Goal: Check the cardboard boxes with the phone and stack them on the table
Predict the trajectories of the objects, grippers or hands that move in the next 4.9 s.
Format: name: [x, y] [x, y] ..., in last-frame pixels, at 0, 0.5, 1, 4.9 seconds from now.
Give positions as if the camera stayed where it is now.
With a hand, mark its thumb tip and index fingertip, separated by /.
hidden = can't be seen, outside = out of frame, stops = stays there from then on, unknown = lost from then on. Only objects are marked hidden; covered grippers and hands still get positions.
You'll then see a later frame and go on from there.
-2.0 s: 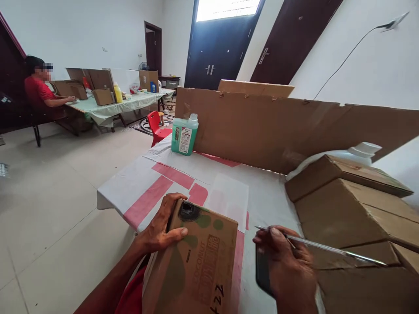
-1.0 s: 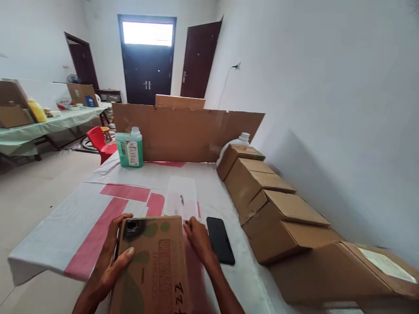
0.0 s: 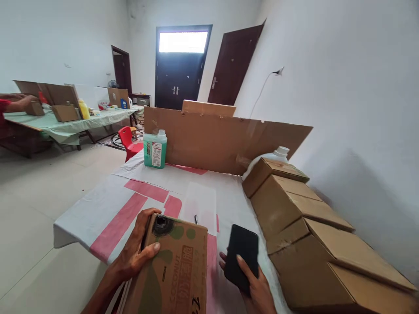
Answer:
cardboard box with green and red print: [172, 269] [178, 258] [183, 248] [150, 157]
black smartphone: [242, 256] [158, 255] [157, 257] hidden
right hand: [237, 252]/[236, 247] [178, 237]/[146, 252] [169, 238]/[141, 243] [182, 220]/[187, 236]

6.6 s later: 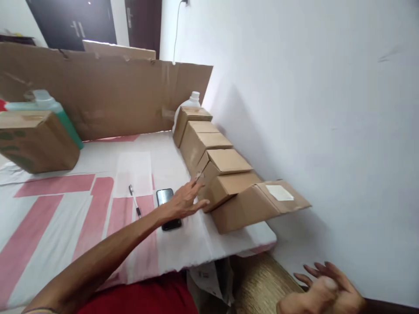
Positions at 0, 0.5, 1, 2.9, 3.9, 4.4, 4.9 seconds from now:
clear pen with black grip: [135, 201] [135, 201] [135, 201] [135, 201] [135, 201] [131, 204] [147, 195]
long cardboard box with white label: [259, 206] [265, 211] [95, 207] [84, 216] [65, 240] [62, 272] [70, 271]
left hand: [208, 203]/[205, 186] [243, 251]/[232, 210] [95, 254]/[62, 238] [99, 255]/[77, 214] outside/[37, 184] [54, 249]/[61, 216] [67, 261]/[71, 209]

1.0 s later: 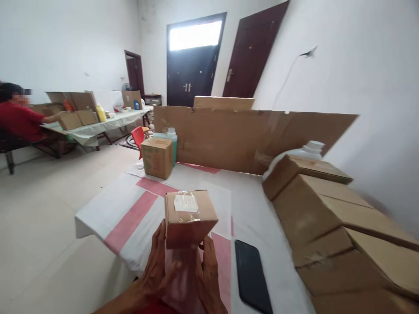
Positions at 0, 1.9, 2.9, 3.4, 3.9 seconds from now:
clear pen with black grip: [209, 234] [209, 234] [209, 234] [207, 234] [245, 239]
long cardboard box with white label: [188, 219] [178, 221] [171, 232] [172, 258] [178, 262]
left hand: [175, 260]/[163, 229] [180, 264]/[176, 217] [145, 183]/[162, 182] [170, 235]/[169, 212] [179, 253]/[176, 210]
right hand: [196, 247]/[197, 235] [197, 222]/[189, 212] [170, 237]/[179, 207] [202, 239]/[206, 250] [225, 230]/[221, 229]

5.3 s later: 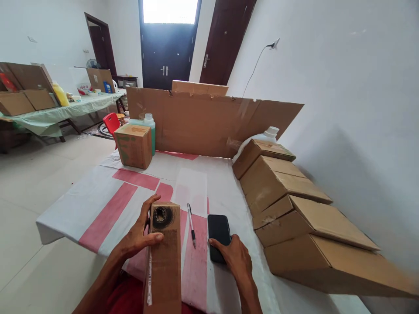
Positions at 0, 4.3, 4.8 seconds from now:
long cardboard box with white label: [164, 259] hidden [132, 152]
right hand: [214, 236]/[225, 238] [169, 184]/[161, 192] outside

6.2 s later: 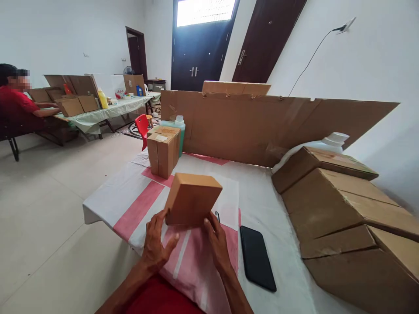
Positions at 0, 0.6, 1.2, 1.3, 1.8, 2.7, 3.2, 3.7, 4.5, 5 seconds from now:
clear pen with black grip: [217, 216] [217, 216] [217, 216] [218, 219] [218, 229] [232, 247] [261, 215] [237, 223] stops
black smartphone: [257, 257] [257, 257] [257, 257] [257, 257] [257, 257] [257, 257] [257, 257] [255, 250] [267, 285] [201, 282]
small flat cardboard box: [192, 200] [193, 202] [188, 208] [188, 238] [191, 268] [202, 288] [206, 279] [205, 279] [205, 284] [226, 266]
left hand: [176, 233]/[169, 211] [190, 227]/[180, 196] [174, 198]/[169, 178] [178, 216]/[167, 186] [181, 246]/[171, 213] [197, 276]/[185, 213] [199, 269]/[184, 215] [198, 262]/[182, 215] [200, 272]/[187, 216] [198, 260]/[187, 215]
right hand: [205, 219]/[205, 207] [222, 216]/[216, 207] [207, 201]/[204, 192] [208, 211]/[199, 211] [218, 242]/[226, 249] [206, 246]/[204, 246] [241, 221]/[240, 229] [243, 251]/[255, 252] [292, 280]/[240, 264] [213, 263]/[178, 274]

